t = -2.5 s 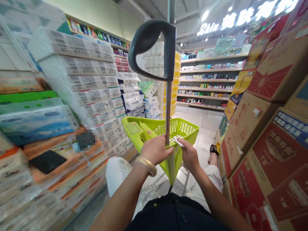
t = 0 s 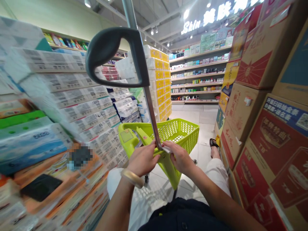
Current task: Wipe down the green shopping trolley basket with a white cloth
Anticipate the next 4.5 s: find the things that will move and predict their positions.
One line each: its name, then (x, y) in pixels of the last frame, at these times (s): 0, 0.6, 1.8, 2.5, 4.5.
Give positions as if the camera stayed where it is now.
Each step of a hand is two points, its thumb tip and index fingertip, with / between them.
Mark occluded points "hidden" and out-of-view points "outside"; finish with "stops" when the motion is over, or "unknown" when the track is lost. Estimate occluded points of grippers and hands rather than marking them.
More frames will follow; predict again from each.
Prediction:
green shopping trolley: (166, 137) (165, 129) (166, 115) stops
white cloth: (166, 149) (163, 142) (164, 125) (162, 119) (169, 114)
left hand: (158, 155)/(158, 145) (154, 146)/(156, 136) (154, 122)/(152, 122) (164, 132)/(162, 131) (166, 125)/(163, 124)
right hand: (173, 154)/(162, 144) (168, 145)/(159, 138) (168, 127)/(162, 123) (163, 120)/(161, 117) (172, 116)/(167, 113)

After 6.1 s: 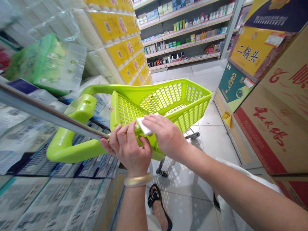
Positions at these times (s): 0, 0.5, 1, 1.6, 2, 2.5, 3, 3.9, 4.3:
white cloth: (145, 125) (149, 125) (159, 120) (170, 117) (164, 120) (173, 116) (180, 116) (176, 118) (187, 113)
left hand: (140, 137)/(136, 122) (147, 137)/(143, 119) (150, 134)/(150, 123) (151, 136)/(150, 121) (151, 135)/(149, 121) (152, 136)/(150, 122) (156, 137)/(152, 122) (168, 132)/(164, 117) (169, 130)/(165, 117)
right hand: (154, 128)/(143, 120) (154, 130)/(143, 121) (169, 124)/(156, 117) (179, 122)/(166, 115) (174, 125)/(160, 118) (181, 123)/(168, 115) (183, 126)/(170, 116) (185, 124)/(172, 116) (193, 120)/(180, 112)

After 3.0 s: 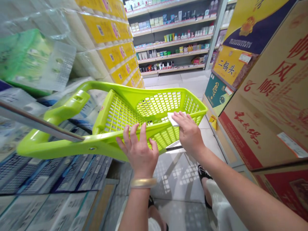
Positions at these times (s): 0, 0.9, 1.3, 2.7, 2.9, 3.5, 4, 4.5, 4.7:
green shopping trolley: (136, 117) (142, 117) (142, 116) (145, 115) stops
white cloth: (173, 119) (170, 121) (179, 116) (177, 119) (185, 112) (190, 108) (184, 112) (183, 114) (187, 111)
left hand: (150, 140)/(146, 125) (162, 135)/(158, 120) (163, 133)/(159, 120) (169, 131)/(168, 118) stops
right hand: (176, 129)/(164, 119) (178, 127)/(166, 119) (185, 122)/(174, 115) (187, 122)/(175, 116) (192, 118)/(181, 112) (194, 115)/(184, 108) (191, 117)/(180, 112) (192, 118)/(181, 111) (195, 115)/(184, 109)

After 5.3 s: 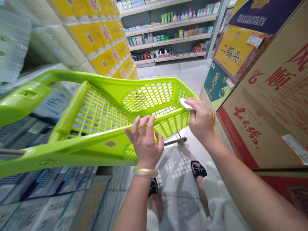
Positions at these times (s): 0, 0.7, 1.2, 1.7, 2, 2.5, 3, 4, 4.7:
green shopping trolley: (124, 114) (124, 113) (124, 114) (124, 114) (125, 112) (124, 111) (124, 112) (129, 109) (138, 102)
white cloth: (186, 104) (164, 117) (166, 117) (171, 112) (189, 102) (185, 105) (183, 105) (189, 108) (188, 115)
left hand: (156, 133)/(154, 117) (157, 133)/(154, 117) (157, 133)/(154, 116) (157, 133)/(154, 116) (158, 133)/(154, 115) (157, 132)/(155, 115) (157, 132)/(154, 116) (155, 130)/(151, 114) (152, 130)/(135, 108)
right hand: (191, 112)/(179, 104) (176, 120)/(163, 115) (177, 119)/(164, 114) (181, 116)/(168, 110) (193, 110)/(182, 102) (190, 112)/(178, 104) (189, 113)/(177, 105) (195, 110)/(185, 106) (195, 120)/(184, 113)

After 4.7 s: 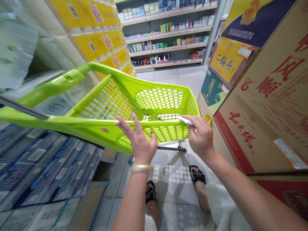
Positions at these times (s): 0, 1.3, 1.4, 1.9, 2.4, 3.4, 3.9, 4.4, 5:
green shopping trolley: (137, 108) (144, 103) (145, 102) (150, 100) (155, 101) stops
white cloth: (185, 121) (162, 137) (164, 136) (156, 137) (167, 140) (163, 140) (164, 139) (176, 127) (175, 128)
left hand: (151, 134)/(134, 114) (153, 133)/(153, 123) (155, 133)/(155, 122) (149, 130)/(148, 119) (152, 133)/(154, 123) (146, 130)/(149, 122) stops
right hand: (192, 125)/(181, 118) (171, 141)/(157, 134) (172, 140)/(160, 133) (165, 143)/(150, 135) (177, 141)/(164, 136) (177, 141)/(162, 137) (175, 141)/(161, 137) (182, 134)/(168, 128) (182, 135)/(169, 129)

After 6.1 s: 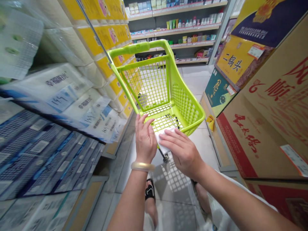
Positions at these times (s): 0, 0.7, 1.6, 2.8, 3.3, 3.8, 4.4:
white cloth: (164, 141) (195, 116) (170, 133) (175, 131) (175, 131) (181, 128) (188, 123)
left hand: (150, 127)/(156, 120) (165, 138)/(160, 125) (163, 135)/(161, 124) (165, 135)/(162, 126) stops
right hand: (174, 144)/(160, 140) (203, 123)/(192, 114) (182, 137)/(169, 133) (184, 135)/(171, 126) (183, 135)/(169, 128) (188, 134)/(174, 126) (192, 130)/(179, 121)

